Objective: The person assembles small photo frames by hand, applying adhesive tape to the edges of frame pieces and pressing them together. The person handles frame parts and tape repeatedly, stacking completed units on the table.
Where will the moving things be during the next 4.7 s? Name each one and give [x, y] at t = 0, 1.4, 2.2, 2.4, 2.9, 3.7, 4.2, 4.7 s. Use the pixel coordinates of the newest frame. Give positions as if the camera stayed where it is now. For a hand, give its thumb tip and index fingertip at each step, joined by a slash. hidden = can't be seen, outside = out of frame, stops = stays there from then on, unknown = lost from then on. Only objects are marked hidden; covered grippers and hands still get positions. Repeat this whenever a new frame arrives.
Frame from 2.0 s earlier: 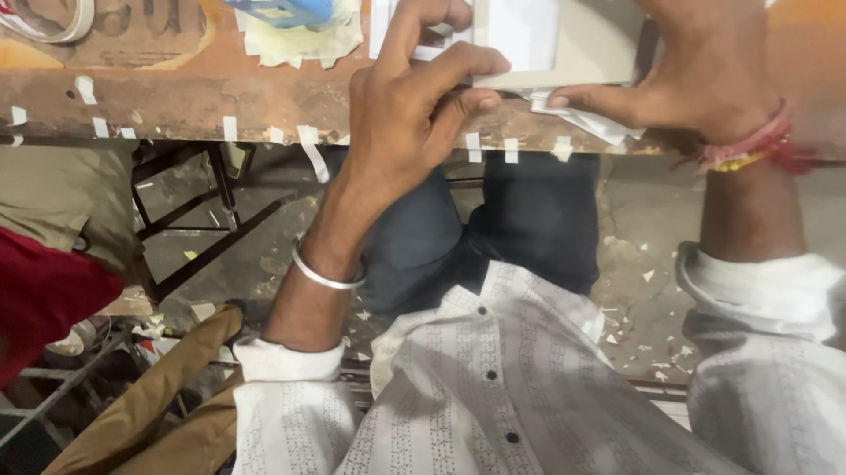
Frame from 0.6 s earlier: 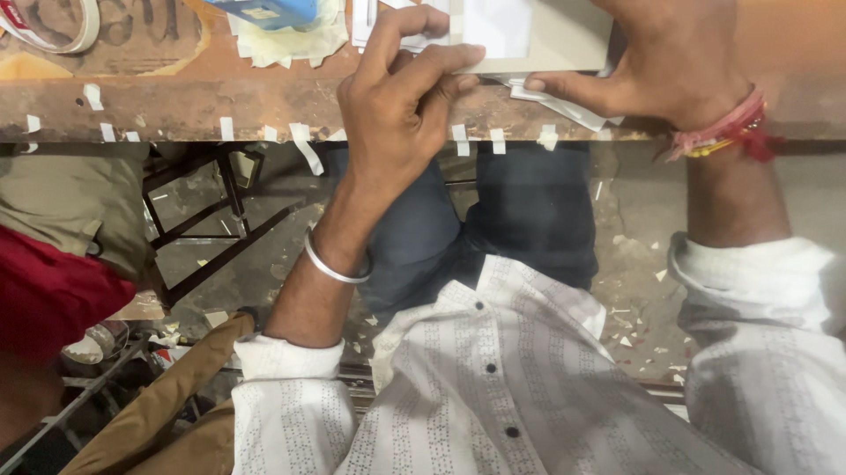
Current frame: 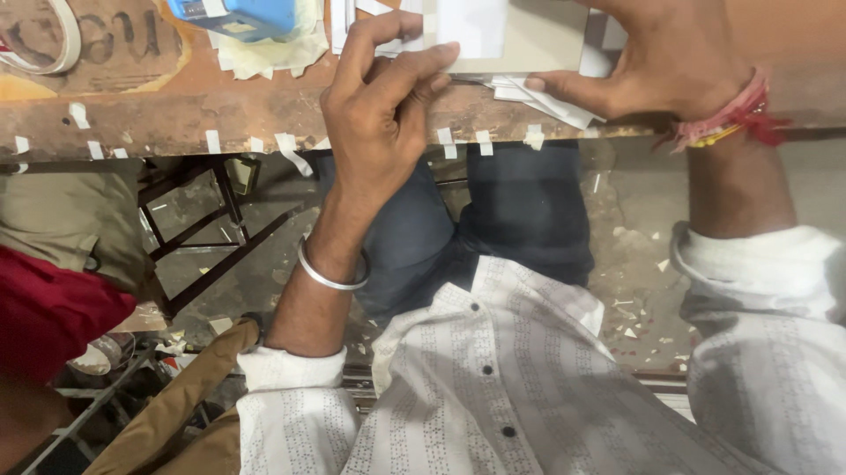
grey cardboard frame box with window: [509, 26] [480, 27] [464, 48] [462, 49] [473, 45] [471, 89] [434, 192] [466, 157]
short strip of masking tape: hidden hidden [239, 80] [402, 140] [469, 94] [465, 171] [477, 225] [473, 243]
short strip of masking tape: hidden [195, 25] [158, 82] [321, 122] [401, 62] [340, 141] [325, 187] [330, 226]
left hand: [441, 67]/[448, 47] [193, 60]/[191, 72] [255, 84]/[197, 80] [390, 141]/[337, 117] [466, 106]/[407, 61] [465, 175]/[339, 119] [464, 227]/[327, 175] [455, 229]/[316, 202]
right hand: [541, 81]/outside [506, 99]/[515, 31] [496, 127]/[488, 54] [494, 128]/[488, 50] [495, 111]/[507, 45] [507, 187]/[513, 123] [509, 250]/[469, 195] [469, 265]/[492, 202]

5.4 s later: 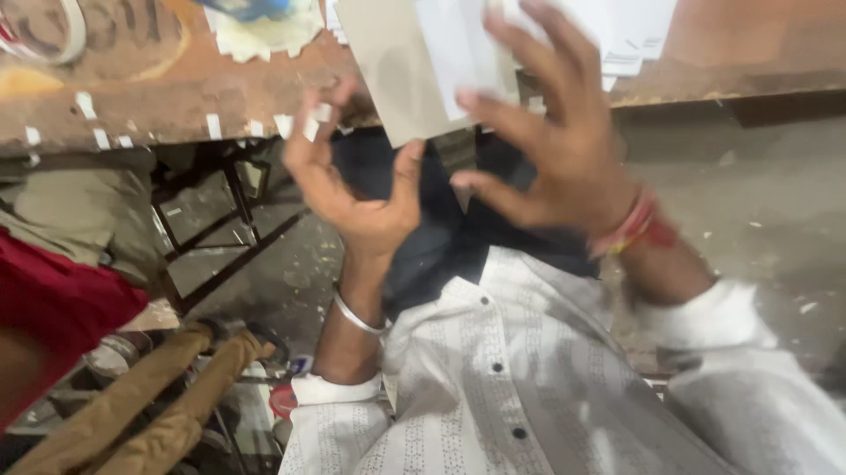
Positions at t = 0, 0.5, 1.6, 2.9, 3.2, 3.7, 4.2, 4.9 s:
grey cardboard frame box with window: [430, 59] [523, 8] outside [492, 64] [483, 67] [488, 80] [476, 204] [488, 94]
short strip of masking tape: [316, 121] [407, 22] [383, 45] [450, 140] [445, 138] [453, 155] [479, 257] [447, 149]
left hand: [415, 135]/[315, 98] [457, 72]/[399, 22] [446, 85]/[390, 35] [455, 150]/[465, 159] [451, 145]/[459, 150] [453, 170]/[458, 169] [439, 199]/[438, 198] [421, 86]/[402, 80]

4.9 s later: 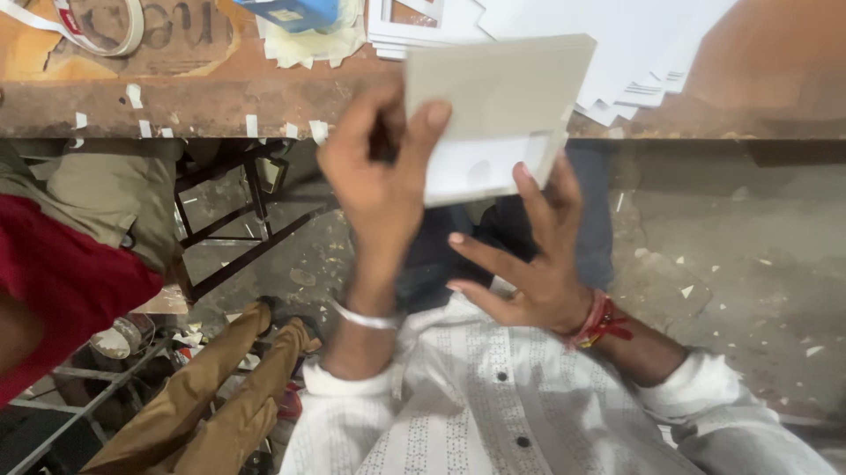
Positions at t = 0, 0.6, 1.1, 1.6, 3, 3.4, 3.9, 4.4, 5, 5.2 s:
grey cardboard frame box with window: [492, 119] [475, 110] outside hidden outside hidden hidden hidden hidden hidden
white and grey die-cut card with window: [621, 33] [621, 33] [621, 33] [621, 33] [621, 33] outside outside [596, 27] [600, 27] outside
short strip of masking tape: [450, 166] [427, 73] hidden hidden hidden hidden hidden hidden hidden hidden
left hand: [428, 106]/[410, 99] [421, 101]/[401, 80] [394, 36]/[383, 35] [407, 6]/[400, 12] [415, 16]/[406, 21] [409, 23]/[402, 26] [453, 85]/[441, 76] [500, 152]/[501, 101] [534, 165]/[490, 97] [572, 192]/[577, 153]
right hand: [450, 285]/[457, 239] [465, 195]/[463, 160] [638, 50]/[648, 44] unknown

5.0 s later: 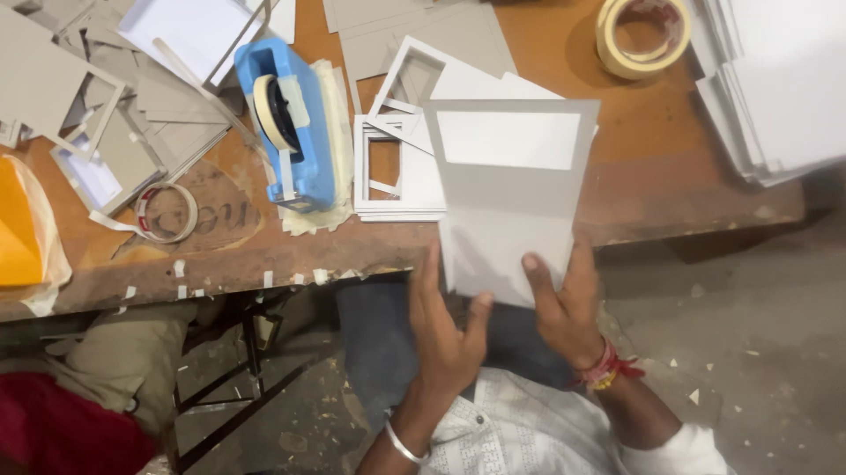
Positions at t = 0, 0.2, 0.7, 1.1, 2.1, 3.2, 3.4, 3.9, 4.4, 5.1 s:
white and grey die-cut card with window: [509, 201] [522, 183] [502, 108] [514, 126] [511, 131] [513, 144] [505, 140] [502, 144] [501, 148] [505, 152]
short strip of masking tape: hidden hidden hidden hidden hidden [308, 228] [406, 239] [486, 260] [484, 258] [496, 239]
short strip of masking tape: hidden hidden hidden hidden [292, 155] [253, 217] [353, 216] [423, 187] [438, 183] [445, 190]
left hand: [486, 292]/[446, 250] [521, 310]/[513, 281] [473, 230]/[478, 222] [483, 238]/[491, 230] [286, 170]/[293, 172] [318, 223]/[255, 208] [412, 248]/[358, 211] [488, 244]/[433, 188] [490, 235]/[443, 178] [491, 238]/[448, 190]
right hand: [535, 258]/[548, 227] [542, 242]/[581, 188] [499, 248]/[518, 174] [477, 245]/[482, 198] [472, 231]/[480, 192] [472, 238]/[481, 201] [466, 234]/[474, 198] [472, 227]/[467, 192] [465, 235]/[470, 198] [481, 232]/[470, 194]

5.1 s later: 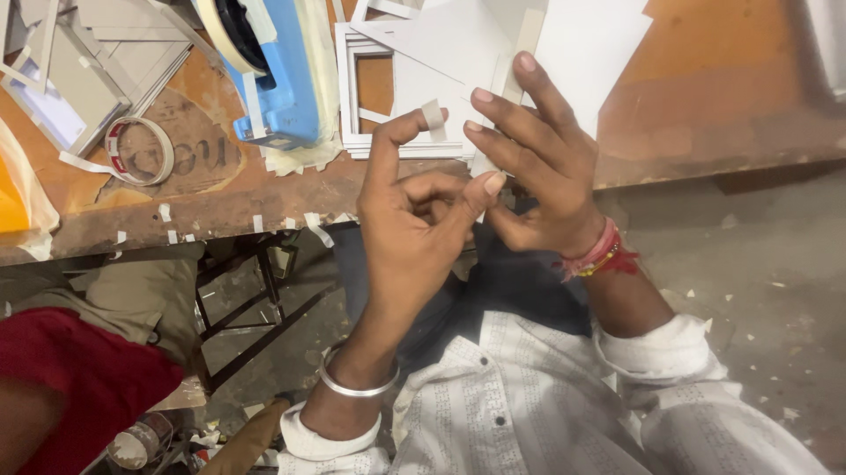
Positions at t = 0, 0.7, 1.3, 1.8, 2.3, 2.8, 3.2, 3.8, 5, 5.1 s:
white and grey die-cut card with window: [513, 63] [513, 80] [517, 85] [546, 64] [532, 51] [535, 75] [537, 79] [532, 86] [519, 87] [523, 79]
short strip of masking tape: [434, 119] [376, 151] [395, 116] [371, 153] [378, 175] [390, 177] [417, 195] [507, 241] [490, 205] hidden
left hand: [491, 180]/[438, 119] [443, 178]/[392, 140] [459, 158]/[397, 124] [433, 181]/[375, 147] [489, 201]/[377, 157] [504, 208]/[387, 165] [504, 209]/[406, 169] [503, 243]/[489, 211] [492, 197]/[453, 158] [491, 198]/[448, 157]
right hand: [480, 171]/[464, 124] [437, 168]/[456, 113] [447, 162]/[508, 97] [515, 188]/[525, 168] [498, 190]/[504, 187] [498, 198]/[515, 196] [503, 206]/[530, 184] [494, 197]/[510, 180] [488, 202]/[491, 193] [486, 205]/[488, 199]

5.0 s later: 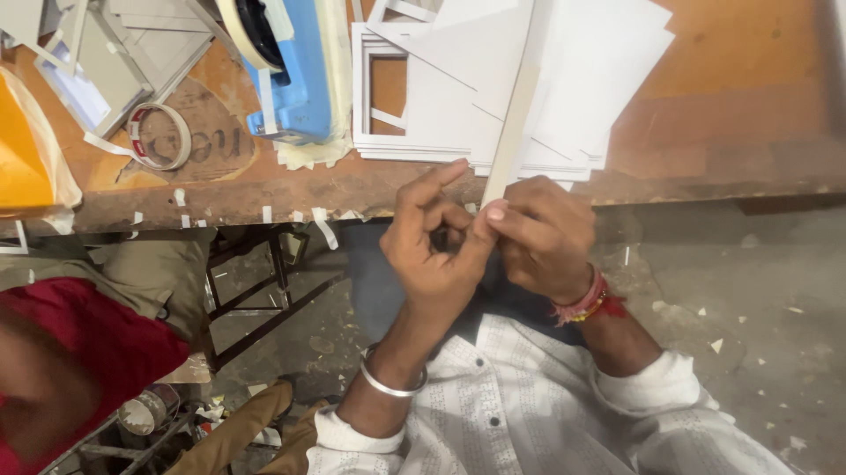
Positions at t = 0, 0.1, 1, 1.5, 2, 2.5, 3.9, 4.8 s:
white and grey die-cut card with window: [525, 92] [529, 85] [559, 66] [546, 57] [569, 52] [502, 90] [530, 184] [519, 81]
left hand: [492, 204]/[455, 162] [492, 204]/[449, 161] [491, 208]/[473, 178] [526, 216]/[501, 213] [521, 219]/[498, 195] [393, 215]/[406, 201] [459, 216]/[474, 205] [454, 141]/[440, 109]
right hand: [490, 207]/[491, 200] [487, 210]/[487, 206] [499, 229]/[501, 201] [522, 208]/[514, 182] [511, 208]/[524, 172] [537, 202]/[611, 120] [560, 173]/[566, 136] [515, 155]/[524, 138]

